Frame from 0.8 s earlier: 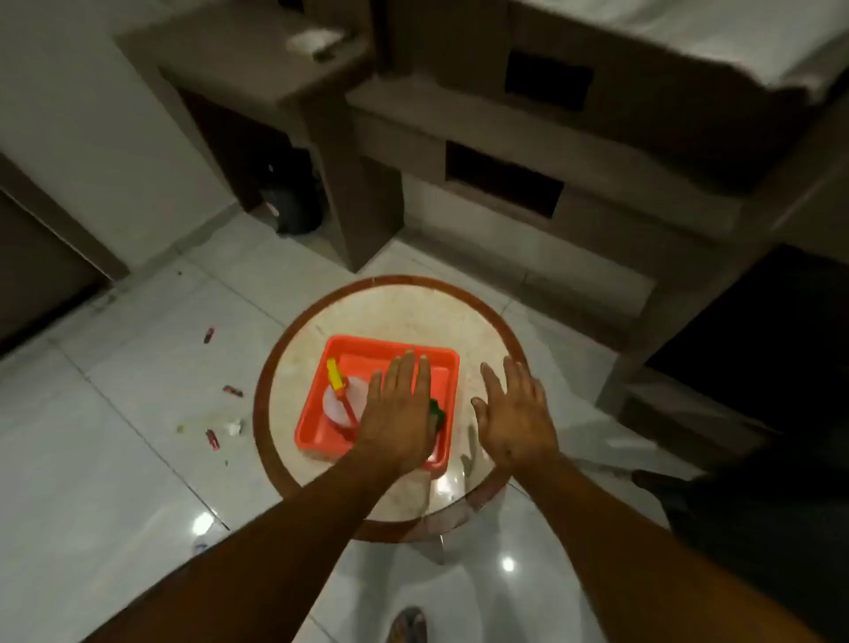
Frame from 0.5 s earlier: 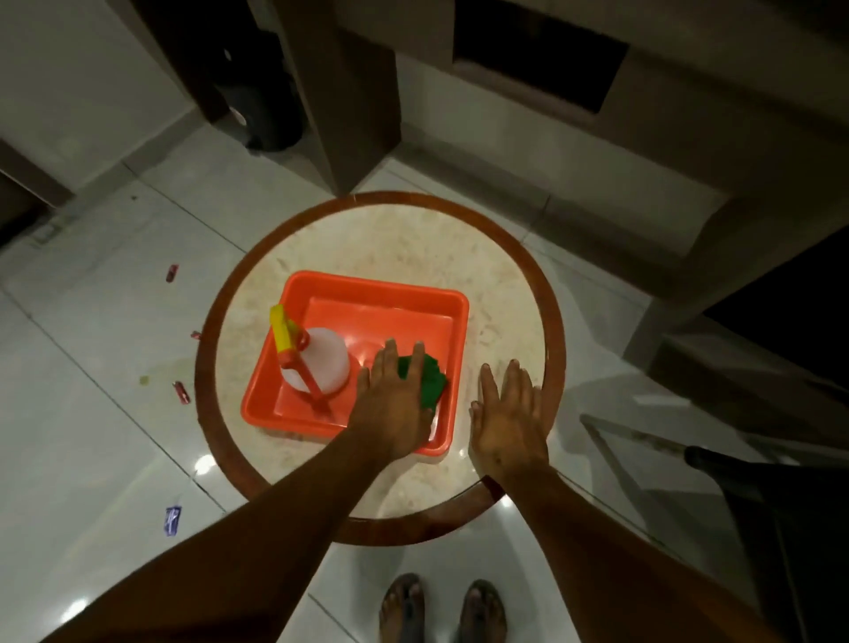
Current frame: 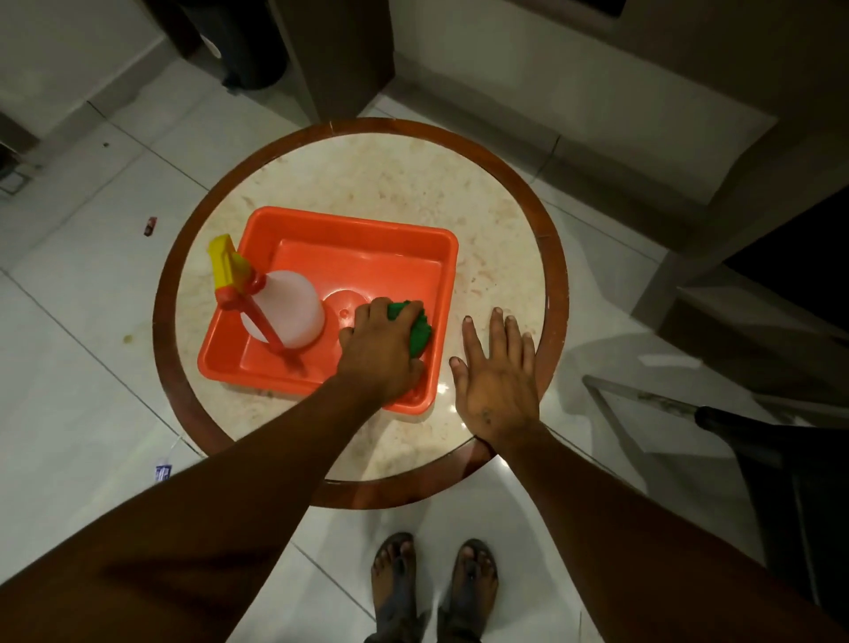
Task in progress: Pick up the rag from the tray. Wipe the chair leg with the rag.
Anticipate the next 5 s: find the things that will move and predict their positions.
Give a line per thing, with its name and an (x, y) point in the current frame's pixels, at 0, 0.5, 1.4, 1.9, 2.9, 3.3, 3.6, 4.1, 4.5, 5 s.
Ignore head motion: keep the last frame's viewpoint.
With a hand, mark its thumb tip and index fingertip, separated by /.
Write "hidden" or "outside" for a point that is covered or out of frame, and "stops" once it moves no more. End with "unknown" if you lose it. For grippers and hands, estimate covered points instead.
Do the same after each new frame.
green rag: (410, 327) (493, 474) outside outside outside outside outside outside outside outside
left hand: (420, 363)/(417, 302) (490, 501)/(481, 407) outside (633, 631)/outside outside outside outside (652, 636)/outside outside outside
right hand: (457, 360)/(473, 322) (569, 526)/(581, 468) outside outside outside outside outside outside outside outside

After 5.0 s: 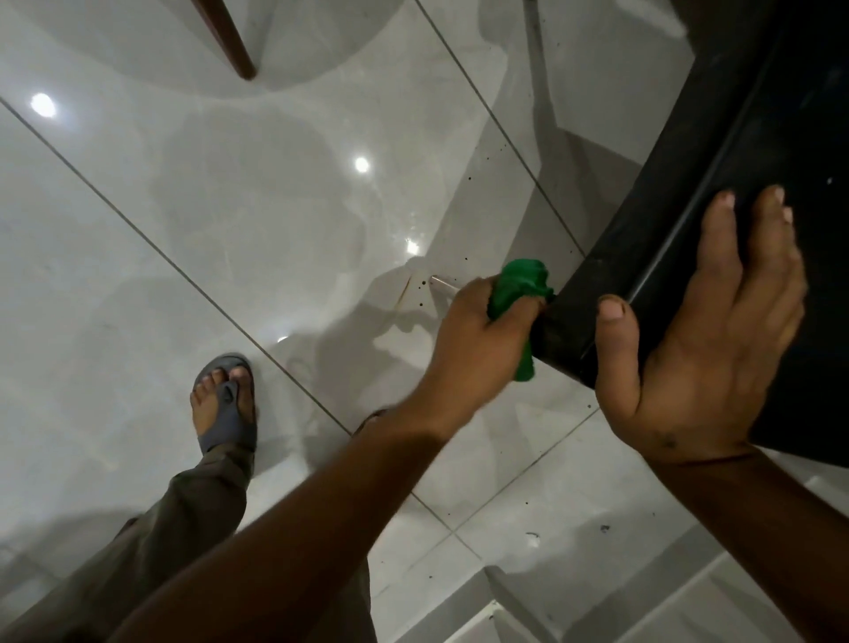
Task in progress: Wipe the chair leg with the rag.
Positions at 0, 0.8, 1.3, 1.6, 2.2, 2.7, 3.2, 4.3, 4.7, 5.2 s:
green rag: (520, 310) (469, 296) (499, 312) (508, 315) outside outside outside outside outside outside
left hand: (532, 303)/(540, 305) (487, 260)/(492, 280) (517, 290)/(519, 290) (548, 277)/(540, 285) outside outside outside outside outside outside
right hand: (623, 288)/(735, 209) (616, 289)/(730, 209) (615, 283)/(729, 201) (613, 287)/(703, 208) outside outside outside outside outside outside

